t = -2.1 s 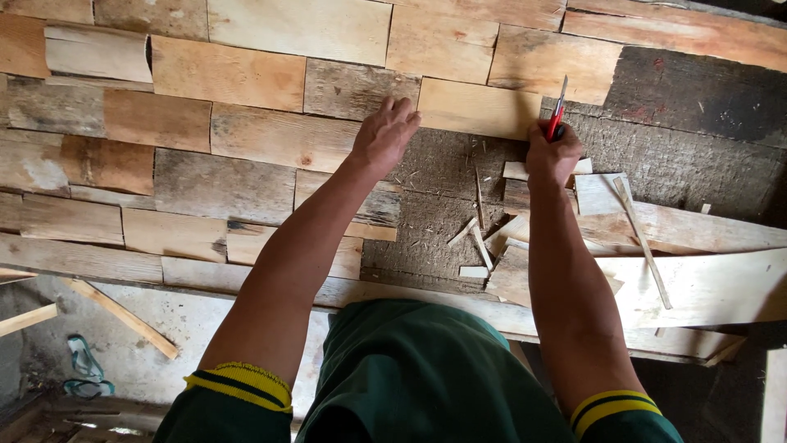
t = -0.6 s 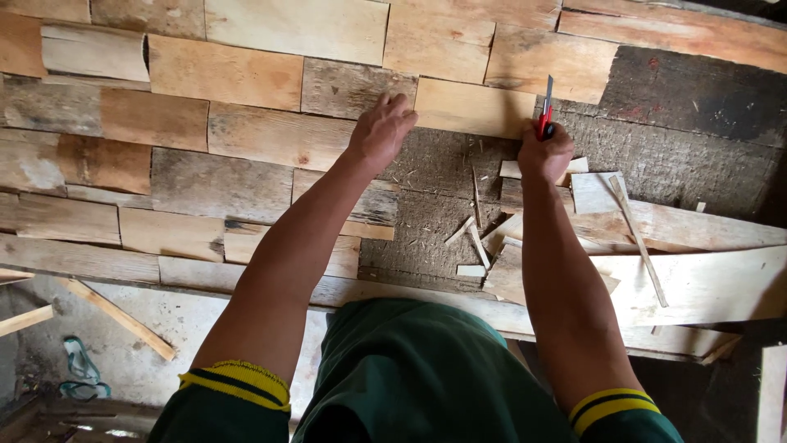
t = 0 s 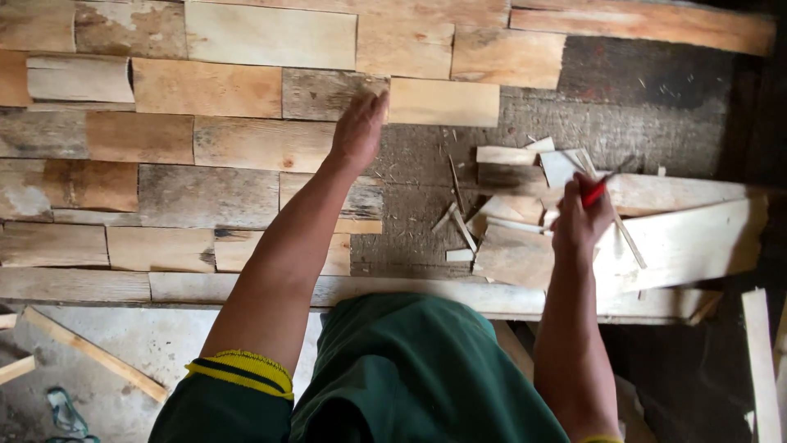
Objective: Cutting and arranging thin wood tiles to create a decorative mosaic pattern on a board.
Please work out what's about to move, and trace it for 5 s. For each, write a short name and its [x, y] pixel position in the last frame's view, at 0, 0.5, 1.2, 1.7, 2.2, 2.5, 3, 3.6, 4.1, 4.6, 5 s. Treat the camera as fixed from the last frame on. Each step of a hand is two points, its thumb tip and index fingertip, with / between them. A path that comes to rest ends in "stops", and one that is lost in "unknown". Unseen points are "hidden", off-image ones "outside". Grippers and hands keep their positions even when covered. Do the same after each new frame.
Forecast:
red utility knife: [596, 191] [587, 284] [651, 294] [528, 188] [498, 144] [498, 153] [437, 161] [464, 203] [454, 222] [437, 194] [439, 189]
grey-stained brown wood tile: [516, 257] [516, 257] [569, 257] [409, 177] [204, 153] [214, 157] [289, 145] [356, 138] [420, 126] [404, 110] [372, 103]
short pale wood strip: [507, 155] [507, 155] [507, 155] [507, 155] [480, 133] [482, 132] [512, 131] stops
thin wood slivers: [462, 229] [462, 229] [462, 229] [462, 229] [462, 229] [462, 229] [462, 229] [462, 229] [457, 204] [449, 185] [465, 203]
left hand: [369, 121]/[388, 92] [457, 213]/[450, 203] [474, 227]/[447, 185] [357, 197]/[349, 178] [188, 218]/[173, 206] [195, 218]/[182, 206] [257, 196]/[245, 183] [318, 177]/[309, 163] [374, 149]/[372, 137] [357, 147]/[351, 130] [328, 146]/[323, 129]
right hand: [572, 181]/[576, 173] [573, 277]/[592, 277] [618, 289]/[626, 286] [507, 187]/[505, 187] [488, 144]/[494, 124] [493, 156]/[500, 143] [430, 165]/[451, 164] [461, 197]/[466, 206] [454, 223]/[464, 224] [442, 201]/[455, 195] [455, 197]/[458, 188]

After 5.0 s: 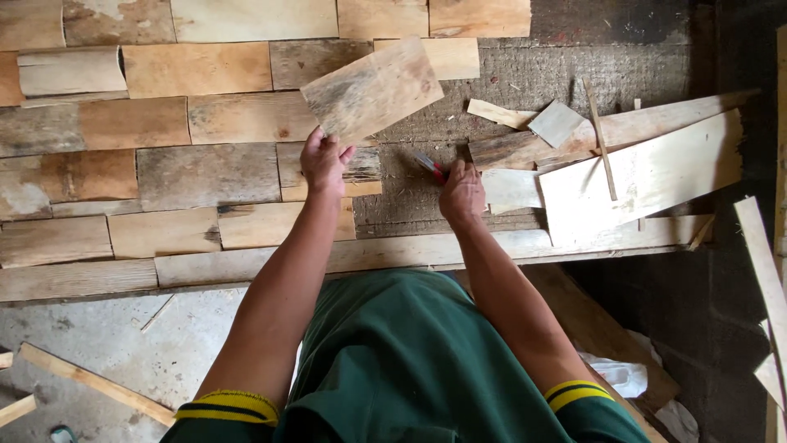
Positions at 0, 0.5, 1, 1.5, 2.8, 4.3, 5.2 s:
red utility knife: [438, 172] [431, 177] [536, 181] [476, 177] [470, 199] [516, 114] [531, 110]
grey-stained brown wood tile: [371, 91] [370, 98] [470, 165] [485, 167] stops
small grey square veneer scrap: [556, 123] [556, 123] [556, 123] [556, 123] [556, 123] [412, 166] [457, 159]
short pale wood strip: [499, 114] [499, 114] [499, 114] [499, 114] [499, 114] [484, 120] [492, 102]
thin wood slivers: [463, 180] [486, 198] [512, 218] [448, 213] [409, 191] [383, 181] [423, 155]
left hand: [333, 135]/[328, 123] [333, 142]/[328, 131] [416, 182]/[415, 169] [441, 165]/[456, 174] [411, 169]/[418, 171] [399, 166]/[393, 170] [436, 150]/[436, 149]
right hand: [454, 177]/[455, 169] [450, 180]/[451, 173] [515, 193]/[514, 188] [459, 191]/[461, 182] [477, 196]/[473, 194] [509, 121]/[522, 112] [510, 125]/[509, 129]

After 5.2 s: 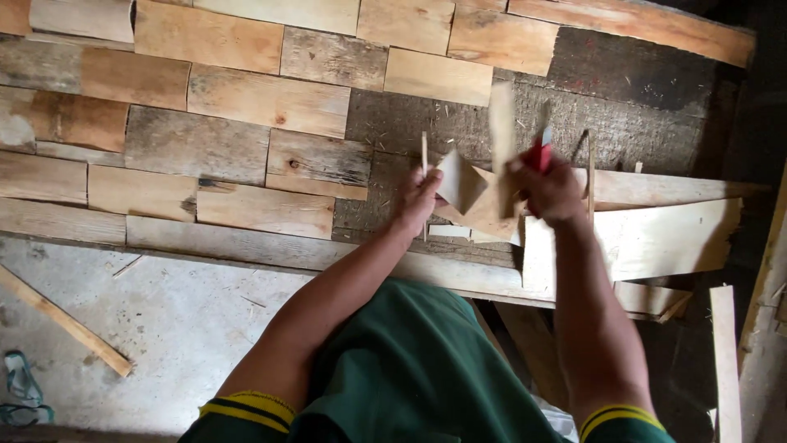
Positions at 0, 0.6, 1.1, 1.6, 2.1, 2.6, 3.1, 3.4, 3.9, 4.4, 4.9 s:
red utility knife: [540, 154] [546, 191] [423, 205] [306, 237] [310, 241] [450, 255] [560, 214] [558, 222] [611, 232] [564, 218] [570, 218]
grey-stained brown wood tile: [484, 207] [484, 207] [484, 207] [484, 207] [484, 207] [484, 207] [484, 207] [484, 207] [484, 207] [508, 198] [507, 203]
small grey square veneer scrap: [459, 181] [455, 191] [412, 192] [244, 283] [190, 247] hidden hidden hidden hidden hidden hidden
short pale wood strip: [502, 138] [511, 200] [511, 200] [511, 200] [511, 200] [511, 200] [511, 200] [541, 181] [636, 182] [641, 203] [641, 203]
thin wood slivers: [424, 172] [428, 177] [384, 201] [216, 301] hidden hidden hidden hidden hidden hidden hidden
left hand: [437, 170]/[439, 168] [439, 187]/[441, 186] [399, 199]/[407, 196] [224, 303]/[225, 294] [153, 292]/[181, 292] [180, 240]/[163, 231] [422, 197]/[421, 188] [441, 185]/[444, 171] [442, 190]/[447, 172] [443, 189]/[449, 172] [455, 189]/[456, 172]
right hand: [516, 164]/[514, 167] [549, 197]/[550, 202] [407, 210]/[418, 204] [297, 248]/[301, 233] [298, 253]/[304, 237] [434, 262]/[441, 254] [551, 225]/[569, 214] [548, 232]/[564, 222] [605, 232]/[616, 236] [553, 222]/[557, 217] [553, 220]/[559, 218]

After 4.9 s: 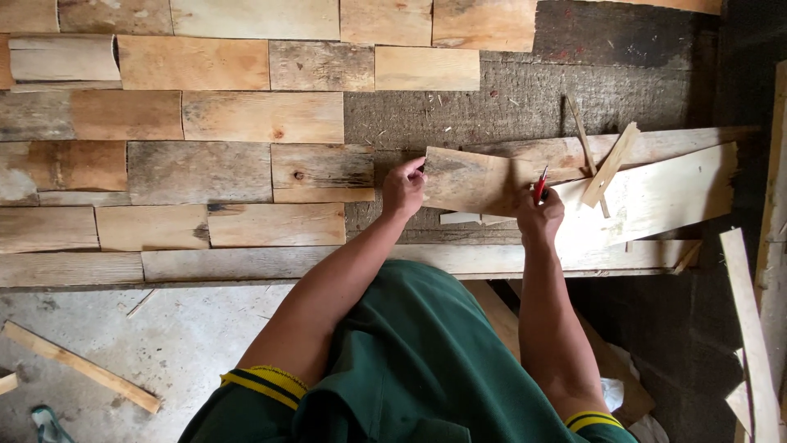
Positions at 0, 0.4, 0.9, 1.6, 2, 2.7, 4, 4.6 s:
red utility knife: [540, 188] [540, 186] [482, 164] [462, 122] stops
grey-stained brown wood tile: [475, 182] [473, 186] [418, 160] [398, 122] stops
left hand: [424, 176]/[423, 159] [425, 184]/[423, 170] [359, 160]/[357, 147] [344, 159]/[342, 139] [352, 160]/[335, 135] [354, 167]/[332, 134] stops
right hand: [524, 192]/[530, 190] [522, 190]/[530, 187] [469, 171]/[479, 161] [449, 134]/[456, 128] stops

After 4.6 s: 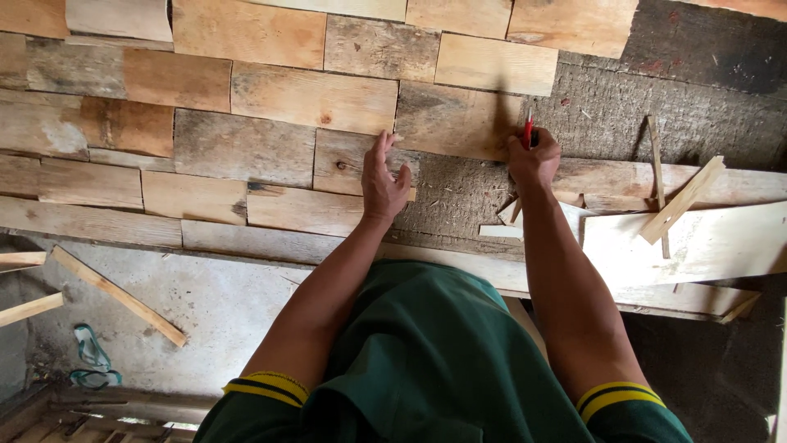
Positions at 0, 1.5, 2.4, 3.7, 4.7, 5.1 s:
red utility knife: [528, 130] [554, 105] [559, 106] [428, 135] stops
left hand: [403, 164]/[381, 128] [455, 125]/[439, 79] [452, 126]/[439, 76] [439, 192]/[412, 150] stops
right hand: [511, 141]/[518, 136] [539, 111]/[545, 102] [543, 111]/[551, 101] [448, 137]/[431, 132] [448, 140]/[427, 134] [447, 143]/[429, 130]

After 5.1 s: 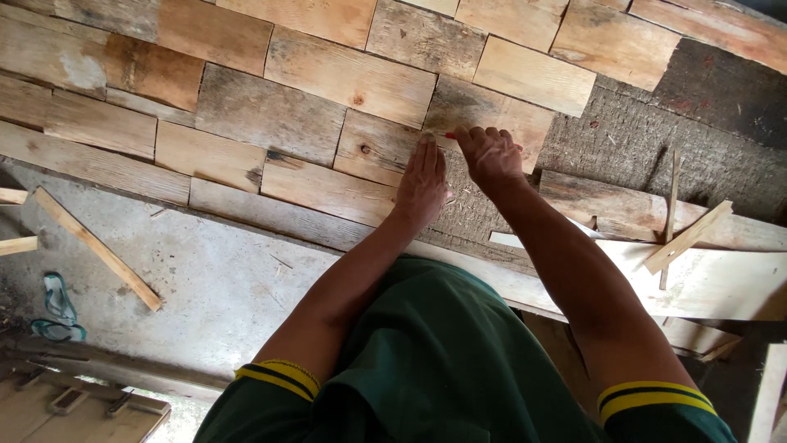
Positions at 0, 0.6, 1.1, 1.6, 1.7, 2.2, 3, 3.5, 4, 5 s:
red utility knife: [453, 135] [454, 133] [465, 186] [489, 207] [496, 203] [503, 193] [492, 200] [524, 195] [508, 109] [509, 105]
grey-stained brown wood tile: [488, 118] [488, 118] [482, 145] [479, 136] [474, 136] [475, 131] stops
left hand: [452, 195]/[434, 145] [413, 143]/[413, 131] [427, 150]/[427, 147] [437, 189]/[429, 177] [445, 190]/[436, 178] [434, 185]/[421, 170] [453, 206]/[472, 190] [450, 203]/[475, 188] [459, 208]/[475, 191] [461, 208]/[478, 194]
right hand: [474, 146]/[459, 131] [480, 143]/[467, 138] [483, 190]/[470, 182] [509, 207]/[506, 204] [515, 194]/[515, 197] [528, 183]/[522, 191] [508, 198]/[513, 195] [535, 198]/[524, 201] [512, 137]/[523, 94] [505, 124]/[511, 89]

